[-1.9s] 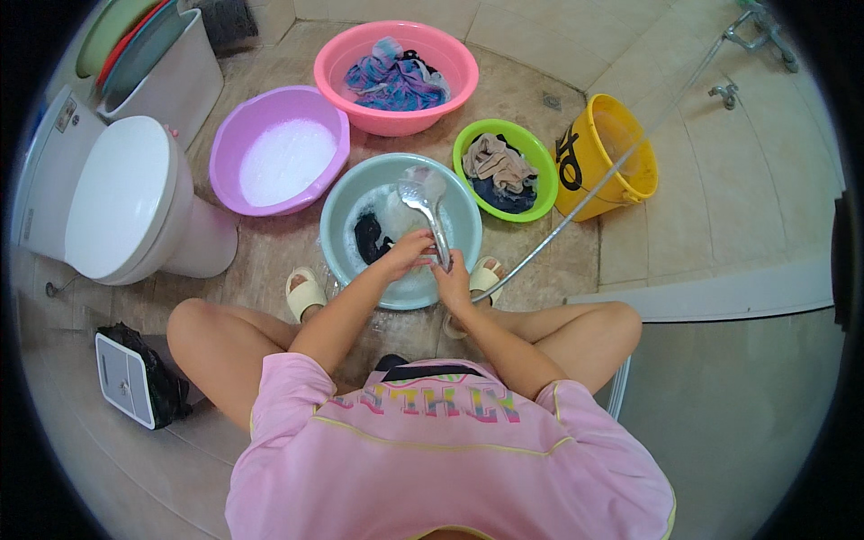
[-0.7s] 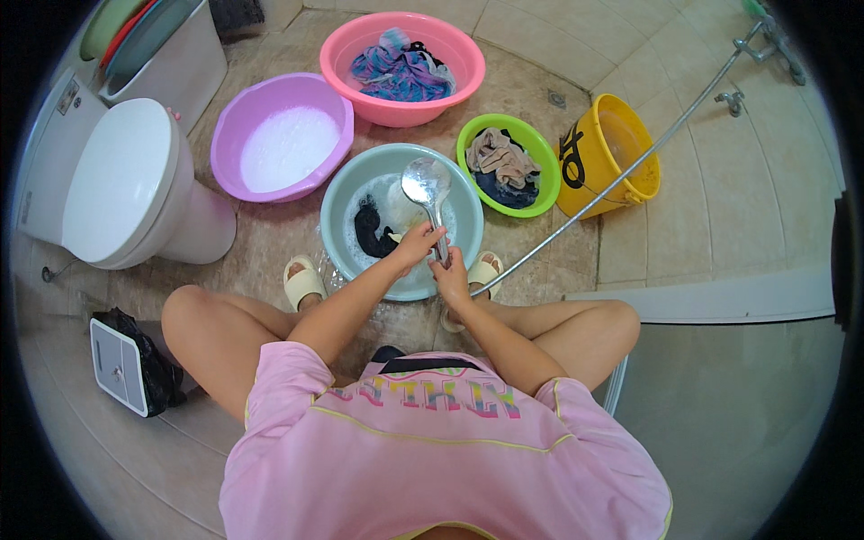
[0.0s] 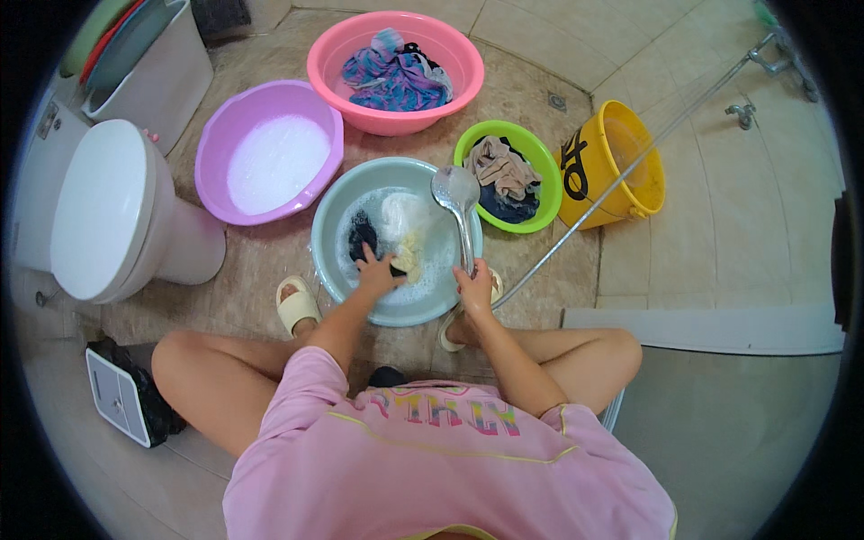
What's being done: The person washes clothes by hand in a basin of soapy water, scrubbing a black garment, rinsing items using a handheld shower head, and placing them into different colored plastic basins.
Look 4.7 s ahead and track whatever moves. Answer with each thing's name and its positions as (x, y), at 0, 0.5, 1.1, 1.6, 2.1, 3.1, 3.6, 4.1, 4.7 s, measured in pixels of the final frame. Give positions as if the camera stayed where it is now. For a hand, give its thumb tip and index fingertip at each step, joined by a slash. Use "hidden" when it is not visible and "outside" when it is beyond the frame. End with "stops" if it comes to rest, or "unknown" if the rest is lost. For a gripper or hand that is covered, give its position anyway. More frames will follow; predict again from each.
chrome handheld shower head: (459, 208) (448, 210) (435, 201) (393, 199) (417, 170) (468, 191) (502, 172) stops
white garment: (404, 213) (397, 204) (378, 214) hidden hidden (400, 213) (400, 213) (417, 214) (378, 232)
black garment: (363, 239) (372, 264) stops
left hand: (408, 279)/(394, 256) (414, 252)/(401, 228) (393, 242)/(382, 221) (407, 205)/(411, 215) (429, 193)/(433, 208) (465, 240)/(467, 239) (370, 244)/(369, 229) (390, 277)/(398, 244) (364, 227)/(370, 230)
right hand: (454, 269)/(463, 265) (447, 267)/(454, 264) (431, 263)/(440, 257) (628, 71)/(628, 69) unknown

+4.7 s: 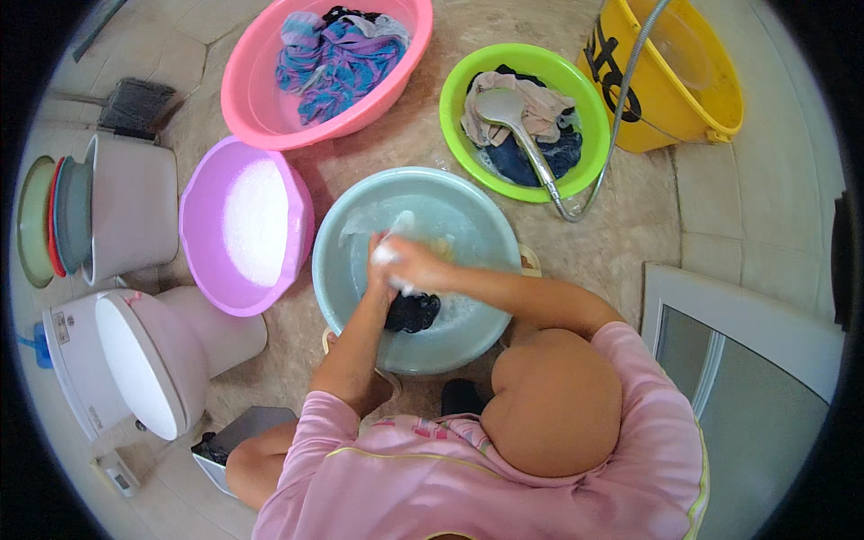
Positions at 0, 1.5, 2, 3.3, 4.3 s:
white garment: (394, 252) (387, 253) (396, 243) (394, 244) (418, 238)
left hand: (383, 242)/(394, 237) (387, 240)/(400, 232) (375, 251)/(377, 236) (365, 227)/(392, 223) (385, 243)/(386, 235)
right hand: (387, 273)/(387, 262) (409, 243)/(416, 243) (431, 248)/(434, 248) (375, 294)/(371, 287) (432, 237)/(430, 228)

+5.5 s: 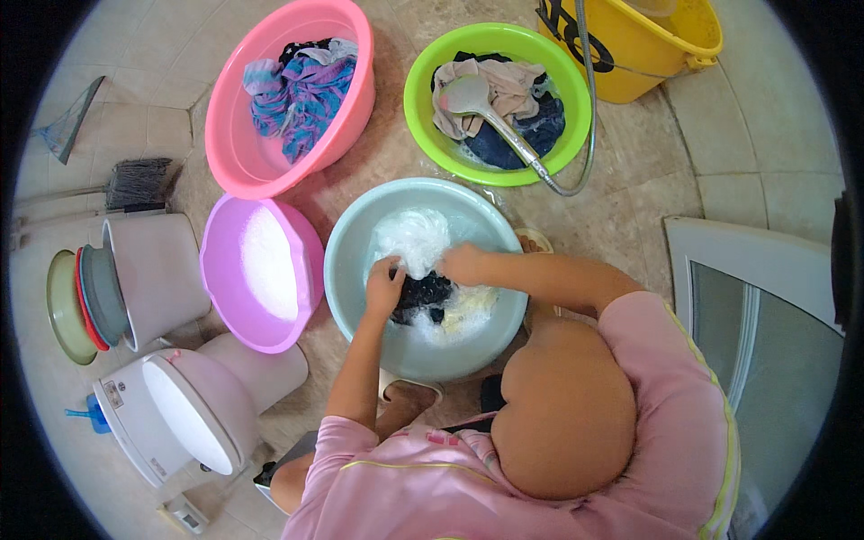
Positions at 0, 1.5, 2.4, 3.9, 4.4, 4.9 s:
white garment: (414, 240) (436, 279) hidden (277, 177) (272, 192) (272, 192)
pale yellow garment: (467, 306) (467, 306) (467, 306) (467, 306) (467, 306) (444, 306)
black garment: (423, 296) (423, 296) (423, 296) (423, 296) (405, 285) (420, 273)
left hand: (407, 272)/(397, 257) (434, 265)/(442, 284) (424, 260)/(437, 263) (275, 207)/(252, 188) (392, 272)/(382, 252) (425, 287)/(405, 255)
right hand: (450, 265)/(452, 261) (423, 336)/(425, 327) (416, 321)/(415, 315) (441, 240)/(438, 245) (458, 302)/(442, 277) (478, 277)/(475, 267)

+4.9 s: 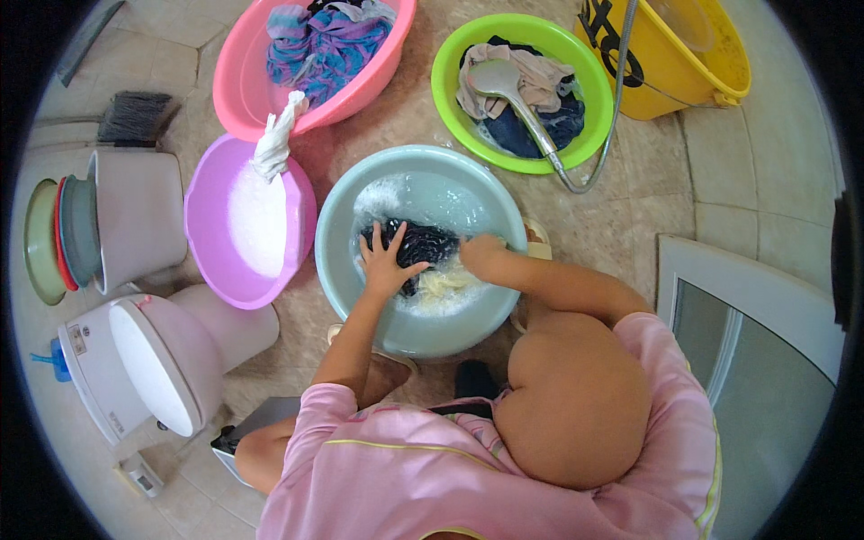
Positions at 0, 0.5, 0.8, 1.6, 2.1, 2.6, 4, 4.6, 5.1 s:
pale yellow garment: (445, 281) (392, 253) (402, 219) (390, 259) (425, 238) (407, 251) (410, 238) (402, 223) (411, 240)
black garment: (416, 246) (445, 280) (462, 284) (479, 260) stops
left hand: (413, 262)/(398, 227) (432, 308)/(440, 282) (450, 302)/(444, 290) (385, 217)/(407, 219) (413, 260)/(403, 243) (384, 222)/(417, 210) (373, 225)/(385, 221) (377, 227)/(388, 218) (372, 223)/(392, 219)
right hand: (469, 259)/(468, 249) (393, 238)/(387, 241) (444, 229)/(441, 224) (401, 287)/(406, 276) (440, 250)/(439, 246) (379, 311)/(382, 304) (427, 214)/(425, 204) (412, 237)/(413, 230) (422, 217)/(419, 209)

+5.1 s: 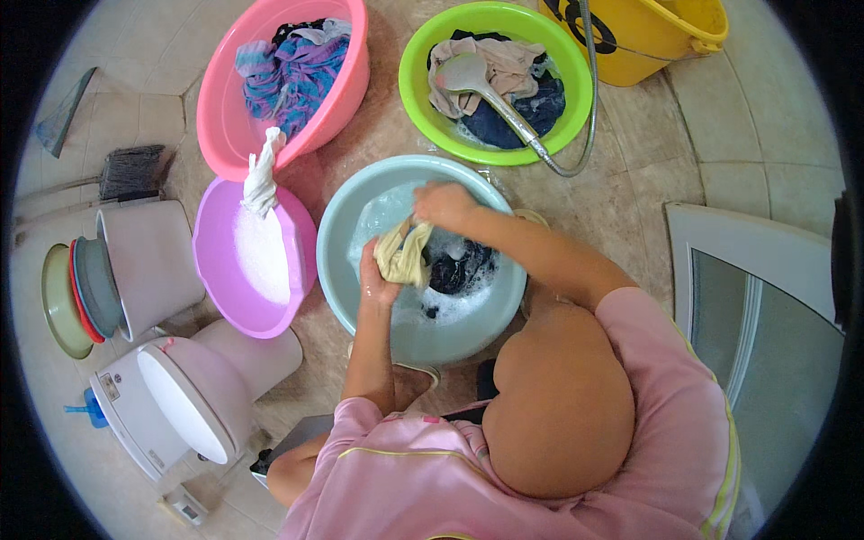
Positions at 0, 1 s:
pale yellow garment: (402, 254) (382, 229)
left hand: (369, 240)/(389, 233) (411, 252)/(390, 230)
right hand: (416, 227)/(413, 219) (393, 228)/(371, 217)

